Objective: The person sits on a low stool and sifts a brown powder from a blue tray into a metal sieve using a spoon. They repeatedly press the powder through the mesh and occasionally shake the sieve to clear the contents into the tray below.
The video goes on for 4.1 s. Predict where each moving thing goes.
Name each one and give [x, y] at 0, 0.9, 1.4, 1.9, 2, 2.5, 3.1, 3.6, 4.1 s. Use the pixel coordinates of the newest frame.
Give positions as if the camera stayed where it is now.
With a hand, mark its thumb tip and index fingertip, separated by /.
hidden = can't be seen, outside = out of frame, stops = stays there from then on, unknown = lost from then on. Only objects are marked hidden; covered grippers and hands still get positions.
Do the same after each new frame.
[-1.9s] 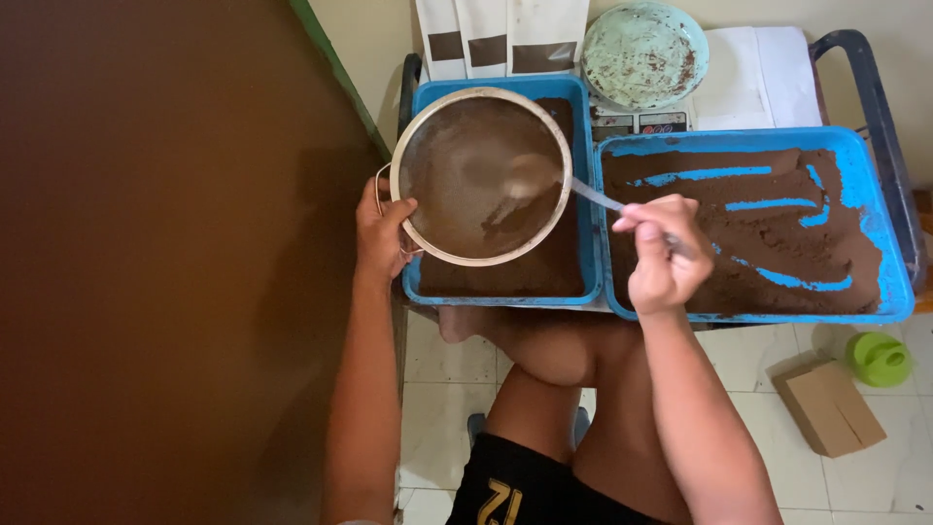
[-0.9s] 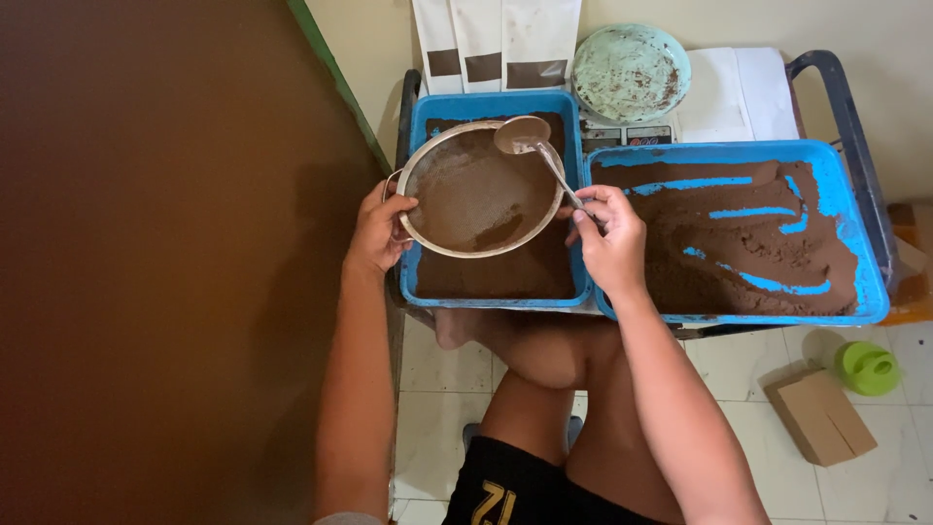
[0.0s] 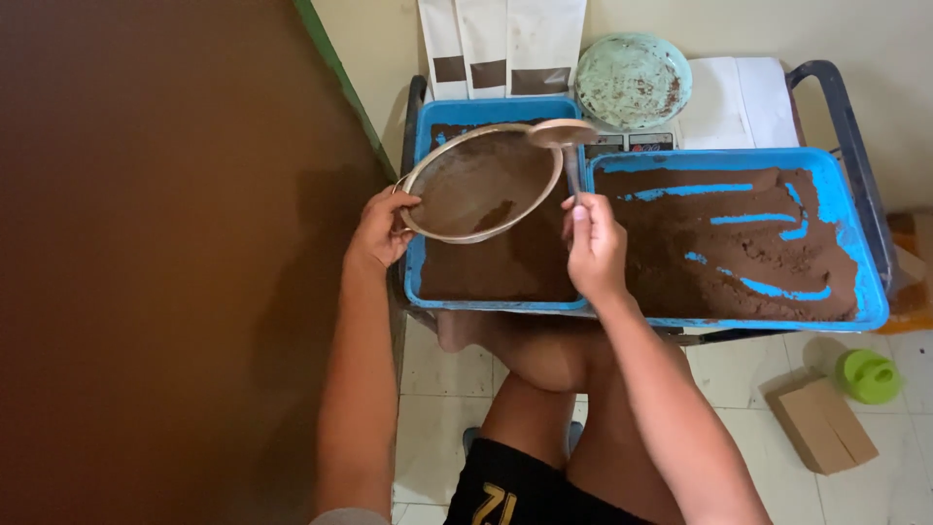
round metal mesh sieve: [481, 182] [477, 178] [474, 169] [477, 173] [479, 174] [482, 178] [481, 178] [477, 168] [537, 165]
long-handled metal spoon: [570, 165] [587, 161] [545, 186] [562, 181] [558, 182] [530, 185] [531, 177] [604, 166] [738, 225]
left hand: [417, 198]/[409, 194] [419, 199]/[404, 187] [412, 194]/[396, 185] [415, 198]/[399, 186] [416, 198]/[400, 187] [419, 201]/[402, 187] [419, 201]/[402, 186] [416, 190]/[402, 183] [486, 200]/[466, 202]
right hand: [582, 206]/[562, 207] [614, 197]/[593, 190] [586, 219]/[567, 210] [599, 199]/[580, 204] [593, 201]/[574, 202] [559, 208]/[543, 198] [563, 201]/[546, 190] [646, 198]/[628, 187] [822, 261]/[779, 252]

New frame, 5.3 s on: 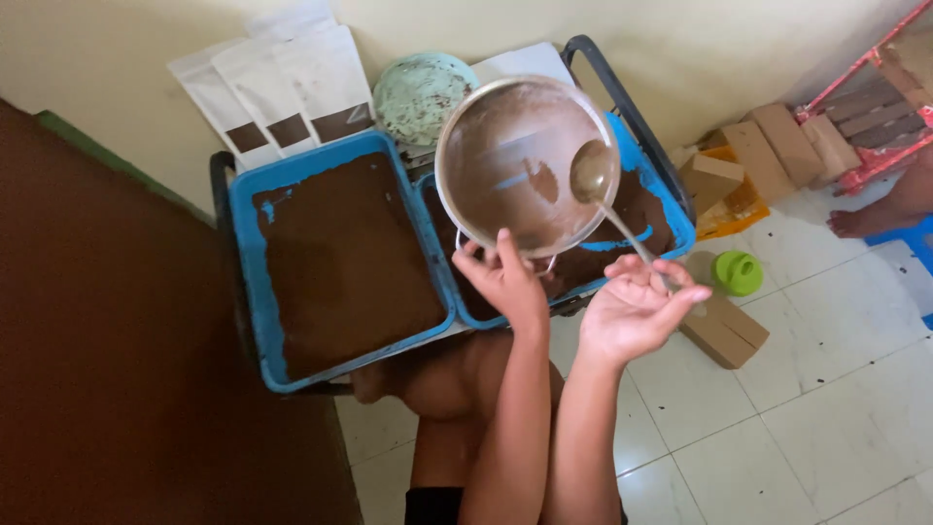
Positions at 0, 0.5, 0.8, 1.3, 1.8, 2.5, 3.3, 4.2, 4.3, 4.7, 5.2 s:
round metal mesh sieve: [526, 166] [529, 185] [527, 182] [522, 180] [525, 180] [528, 174] [531, 170] [532, 168] [535, 153] [594, 134] [553, 109]
long-handled metal spoon: [618, 223] [623, 207] [628, 206] [626, 204] [625, 199] [627, 195] [585, 203] [676, 211] [676, 219] [708, 229] [698, 227]
left hand: [510, 230]/[479, 237] [503, 248]/[481, 250] [510, 246]/[483, 249] [501, 248]/[480, 248] [503, 247]/[481, 247] [504, 243]/[483, 245] [506, 240]/[479, 242] [502, 239]/[477, 240] [513, 220]/[489, 220] [544, 173]/[558, 162] [496, 150]/[485, 141]
right hand: [708, 297]/[670, 275] [672, 272]/[655, 252] [669, 265]/[655, 248] [653, 254]/[646, 236] [658, 256]/[648, 233] [661, 255]/[651, 231] [614, 246]/[601, 227] [700, 279]/[697, 252] [701, 281]/[695, 255] [726, 294]/[727, 269] [718, 288]/[716, 261]

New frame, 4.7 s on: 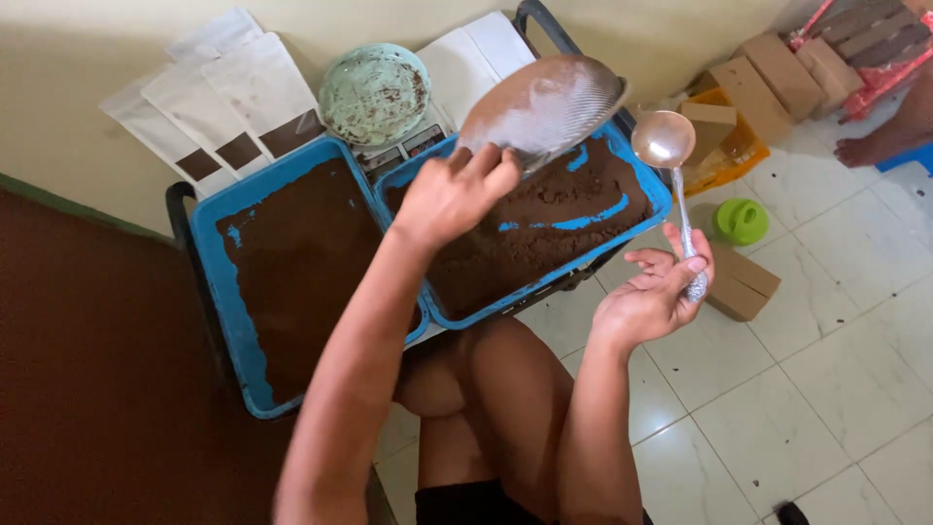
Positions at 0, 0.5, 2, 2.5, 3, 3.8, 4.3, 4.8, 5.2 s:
round metal mesh sieve: [539, 114] [493, 92] [502, 185] [500, 190] [492, 189] [476, 198] [477, 200] [438, 148] [322, 156]
long-handled metal spoon: [679, 197] [668, 197] [508, 130] [516, 103] [552, 171] [511, 185] [461, 169] [539, 63] [554, 75]
left hand: [493, 163]/[508, 148] [441, 144]/[426, 137] [477, 222]/[497, 227] [477, 234]/[495, 238] [464, 230]/[486, 235] [459, 238]/[481, 241] [468, 243]/[485, 247] [391, 199]/[402, 195] [299, 232]/[286, 235]
right hand: [704, 264]/[704, 237] [696, 259]/[691, 230] [523, 149]/[513, 145] [530, 144]/[510, 126] [584, 226]/[572, 214] [551, 228]/[530, 214] [522, 181]/[492, 174] [640, 92]/[622, 76] [651, 98]/[627, 87]

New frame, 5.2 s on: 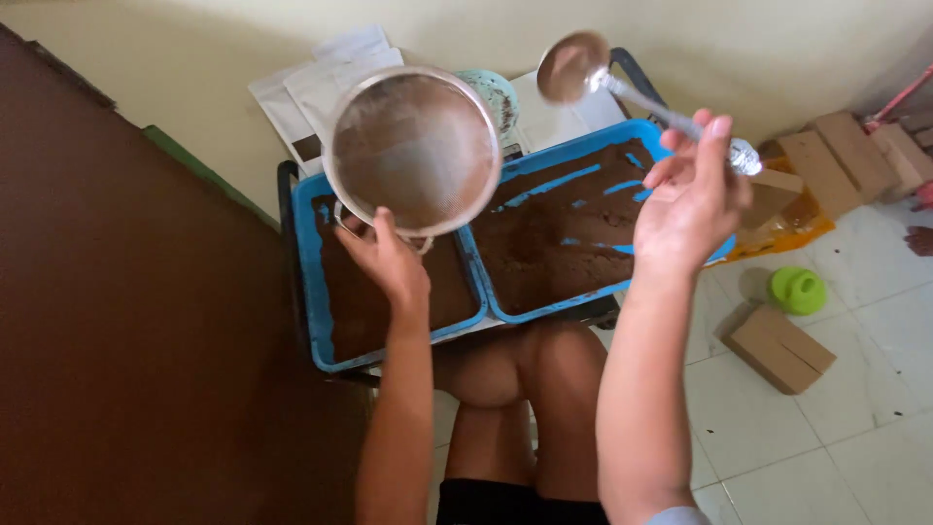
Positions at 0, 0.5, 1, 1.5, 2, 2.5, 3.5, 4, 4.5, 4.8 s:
round metal mesh sieve: [413, 152] [468, 187] [570, 199] [562, 202] [542, 192] [433, 192] [452, 176] [439, 189] [452, 186] [436, 188]
long-handled metal spoon: [641, 101] [648, 211] [712, 211] [696, 194] [660, 205] [665, 207] [595, 238] [641, 208] [616, 247] [562, 250]
left hand: [381, 214]/[368, 216] [444, 256]/[426, 249] [545, 260]/[522, 267] [539, 269]/[520, 271] [519, 258]/[496, 261] [411, 254]/[383, 263] [426, 232]/[409, 241] [417, 245]/[396, 255] [434, 245]/[416, 253] [420, 249]/[400, 258]
right hand: [730, 128]/[707, 118] [722, 232]/[696, 232] [770, 261]/[732, 255] [709, 240]/[684, 237] [684, 244]/[664, 245] [712, 228]/[686, 225] [645, 237]/[618, 247] [670, 224]/[651, 218] [633, 242]/[622, 255] [568, 238]/[569, 256]

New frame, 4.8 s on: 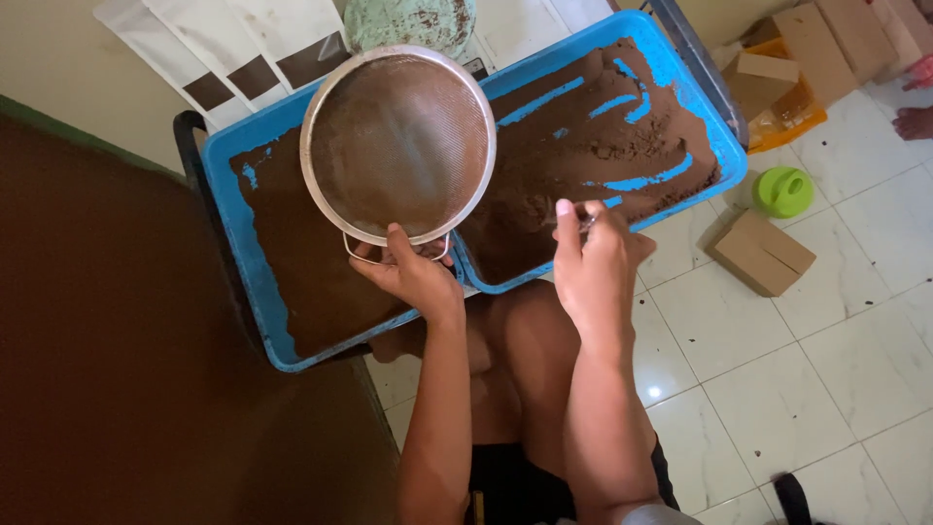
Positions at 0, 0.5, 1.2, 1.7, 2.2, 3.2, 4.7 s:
round metal mesh sieve: [398, 146] [419, 148] [279, 210] [289, 227] [290, 231] [300, 242] [297, 238]
long-handled metal spoon: [557, 217] [576, 201] [605, 185] [481, 125] [295, 199] [276, 262] [299, 239]
left hand: [388, 225]/[365, 235] [396, 218]/[376, 226] [230, 277]/[209, 270] [228, 289]/[218, 273] stops
right hand: [565, 204]/[565, 223] [617, 183]/[594, 200] [656, 176]/[636, 187] [539, 85]/[525, 106] [319, 159]/[315, 191] [287, 247]/[283, 256] [311, 249]/[304, 247]

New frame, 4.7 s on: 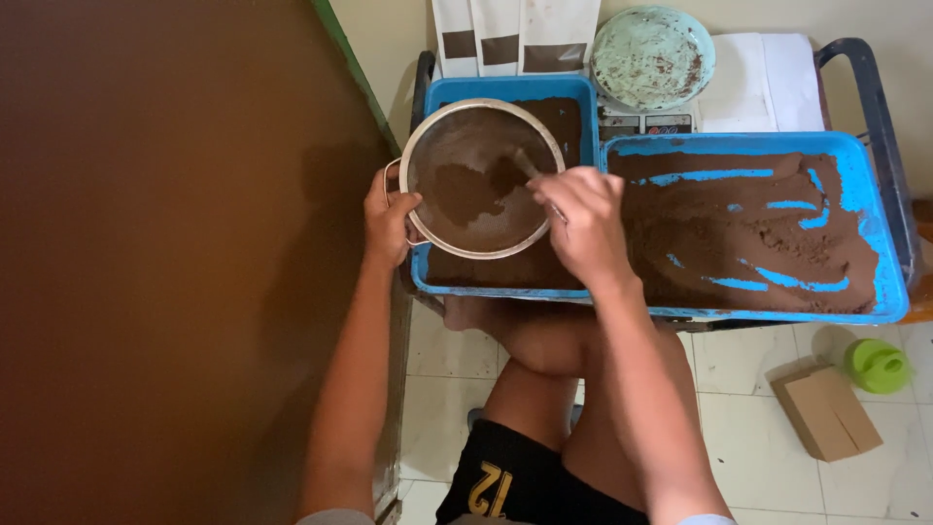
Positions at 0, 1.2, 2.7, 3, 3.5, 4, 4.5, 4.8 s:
long-handled metal spoon: [532, 176] [524, 167] [566, 150] [562, 159] [553, 182] [573, 157] [584, 153] [588, 148]
right hand: [539, 189]/[531, 185] [543, 195]/[527, 182] [596, 177]/[577, 165] [597, 190]/[574, 178] [590, 205]/[569, 200] [614, 200]/[592, 177] [625, 196]/[604, 172] [635, 194]/[611, 170]

